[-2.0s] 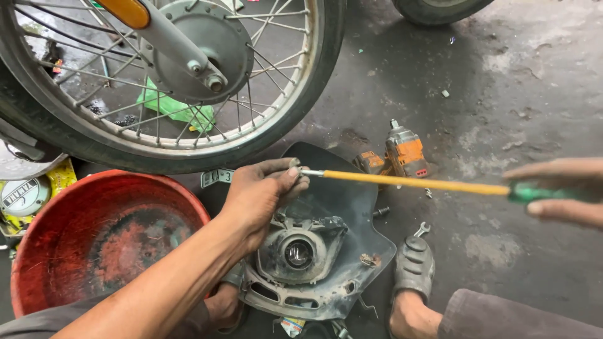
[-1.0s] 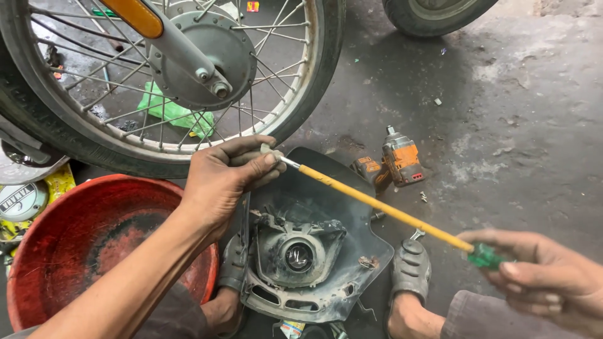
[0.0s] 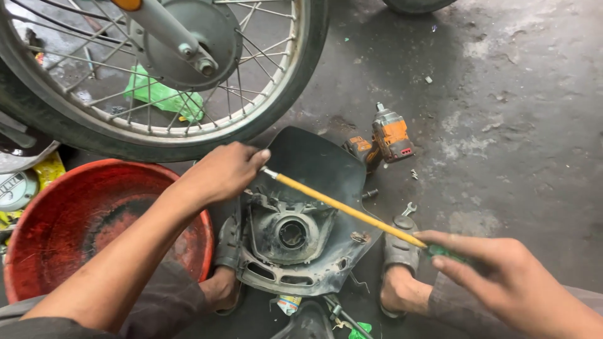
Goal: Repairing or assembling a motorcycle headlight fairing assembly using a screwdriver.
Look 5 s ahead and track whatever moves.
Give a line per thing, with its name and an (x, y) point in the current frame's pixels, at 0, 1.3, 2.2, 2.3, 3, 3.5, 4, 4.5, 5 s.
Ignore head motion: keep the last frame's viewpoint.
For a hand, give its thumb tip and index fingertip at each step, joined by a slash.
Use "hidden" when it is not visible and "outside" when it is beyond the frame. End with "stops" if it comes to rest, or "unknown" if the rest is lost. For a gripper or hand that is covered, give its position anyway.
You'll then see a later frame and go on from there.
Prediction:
long screwdriver with yellow shaft and green handle: (363, 217) (367, 208) (368, 157) (360, 169) (359, 165) (366, 174) (360, 192) (317, 195) (327, 179)
small grey scrap of cloth: hidden hidden hidden hidden (253, 154) (258, 159) (253, 163) (214, 135) (208, 110)
left hand: (268, 153)/(255, 168) (265, 139)/(249, 168) (242, 144)/(242, 164) (242, 149)/(243, 168) (244, 123)/(264, 154) (241, 148)/(270, 150) (235, 153)/(260, 159) (202, 126)/(223, 129) (191, 97)/(213, 103)
right hand: (443, 261)/(427, 239) (455, 252)/(446, 226) (426, 181)/(425, 153) (423, 195)/(421, 168) (424, 186)/(425, 172) (425, 196)/(421, 177) (427, 197)/(424, 224) (390, 230)/(365, 229) (398, 213)/(378, 207)

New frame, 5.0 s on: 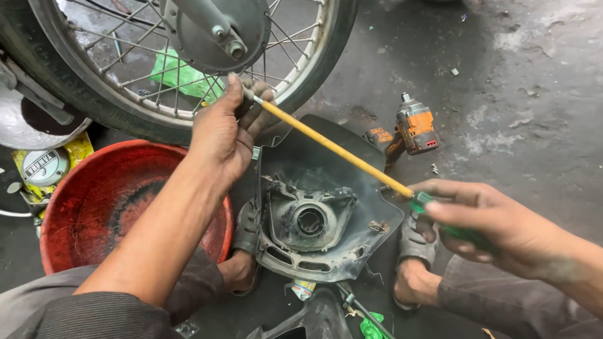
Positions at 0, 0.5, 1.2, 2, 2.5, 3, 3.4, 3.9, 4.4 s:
long screwdriver with yellow shaft and green handle: (363, 167) (337, 184) (387, 160) (476, 182) (436, 209) (395, 209) (388, 213) (397, 218) (395, 210)
black motorcycle headlight fairing assembly: (323, 202) (323, 202) (323, 202) (323, 202) (319, 190) (322, 194) stops
small grey scrap of cloth: (247, 91) (243, 114) (278, 133) (327, 194) (349, 222) hidden hidden hidden hidden
left hand: (232, 78)/(251, 85) (229, 102)/(243, 105) (267, 116)/(274, 127) (356, 201)/(343, 193) (288, 194)/(289, 180) (304, 188)/(306, 186) (305, 192)/(309, 189) (307, 194)/(309, 189) (310, 194)/(312, 192)
right hand: (435, 204)/(412, 197) (403, 232)/(374, 217) (456, 199)/(440, 165) unknown

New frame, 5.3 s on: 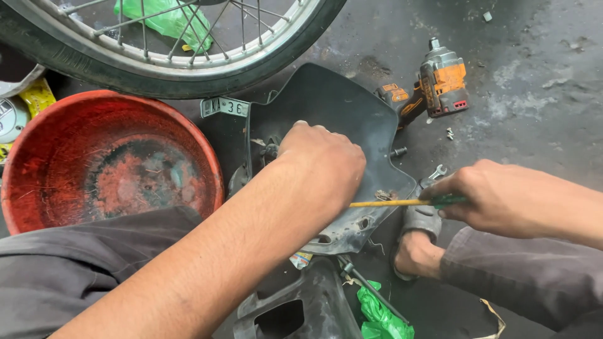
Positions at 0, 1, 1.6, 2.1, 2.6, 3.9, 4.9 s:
long screwdriver with yellow shaft and green handle: (400, 202) (405, 210) (399, 215) (400, 204) (390, 219) (394, 207) (396, 215)
left hand: (333, 191)/(336, 180) (339, 194)/(341, 180) (344, 187)/(342, 178) (342, 188)/(341, 177) (342, 199)/(344, 174) (348, 183)/(347, 172) (348, 185)/(348, 170)
right hand: (451, 214)/(430, 197) (447, 220)/(440, 208) (451, 241)/(431, 224) (461, 224)/(434, 205) (415, 234)/(427, 233) (416, 244)/(425, 247) (425, 231)/(426, 222)

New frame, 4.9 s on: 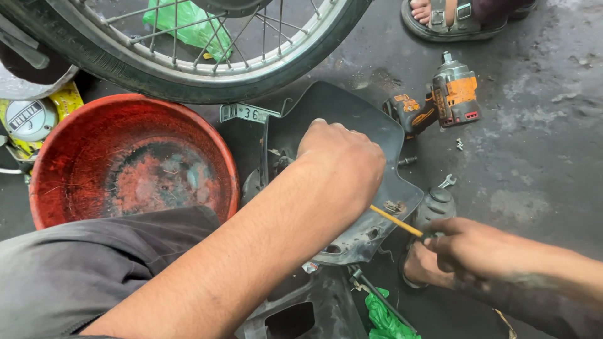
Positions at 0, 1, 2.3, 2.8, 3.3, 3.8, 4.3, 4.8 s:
long screwdriver with yellow shaft and green handle: (400, 224) (393, 266) (393, 260) (392, 263) (391, 248) (393, 247) (392, 262) (388, 267)
right hand: (429, 240)/(430, 231) (408, 296)/(401, 288) (402, 281)/(398, 277) (399, 287)/(399, 272) (393, 264)/(391, 266) (395, 260)/(395, 266) (400, 281)/(399, 272) (398, 297)/(396, 285)

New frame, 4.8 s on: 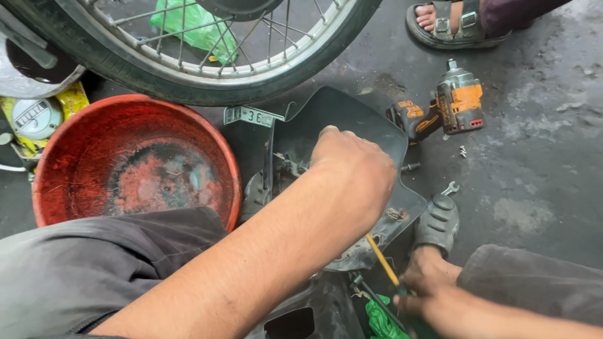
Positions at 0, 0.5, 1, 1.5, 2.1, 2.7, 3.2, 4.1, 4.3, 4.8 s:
long screwdriver with yellow shaft and green handle: (390, 271) (397, 255) (393, 250) (388, 265) (374, 223) (367, 227) (376, 223) (374, 228) (375, 224) (381, 216)
left hand: (364, 204)/(363, 186) (361, 205)/(361, 187) (358, 193)/(358, 180) (350, 167)/(344, 163) (351, 178)/(347, 165) (353, 178)/(352, 164) (351, 187)/(356, 169) (350, 197)/(354, 169) stops
right hand: (400, 301)/(398, 289) (401, 271)/(402, 267) (398, 274)/(400, 276) (429, 310)/(415, 282) (397, 253)/(385, 226) (371, 248)/(362, 227) (373, 238)/(358, 215) (377, 244)/(361, 224) (379, 241)/(365, 225) (382, 232)/(378, 210)

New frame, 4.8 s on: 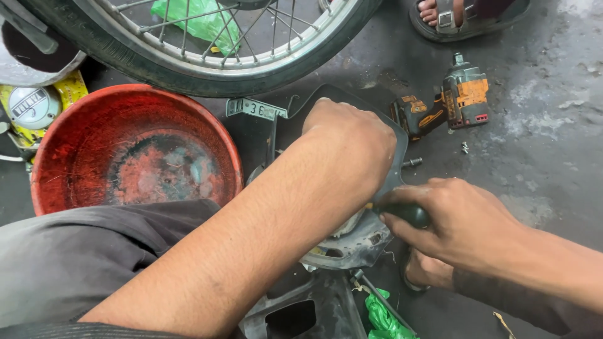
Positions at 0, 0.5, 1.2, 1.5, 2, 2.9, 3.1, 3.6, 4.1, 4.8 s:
long screwdriver with yellow shaft and green handle: (388, 210) (387, 215) (400, 190) (404, 184) (406, 186) (413, 191) (415, 196) (425, 187) (425, 183) (393, 225)
right hand: (389, 226)/(384, 205) (382, 231)/(373, 213) (390, 199)/(400, 188) (408, 182)/(411, 176) (419, 181)/(419, 177) (428, 192)/(426, 184) (440, 207)/(425, 195) (464, 196)/(436, 165) (445, 200)/(441, 171) (429, 263)/(432, 235)

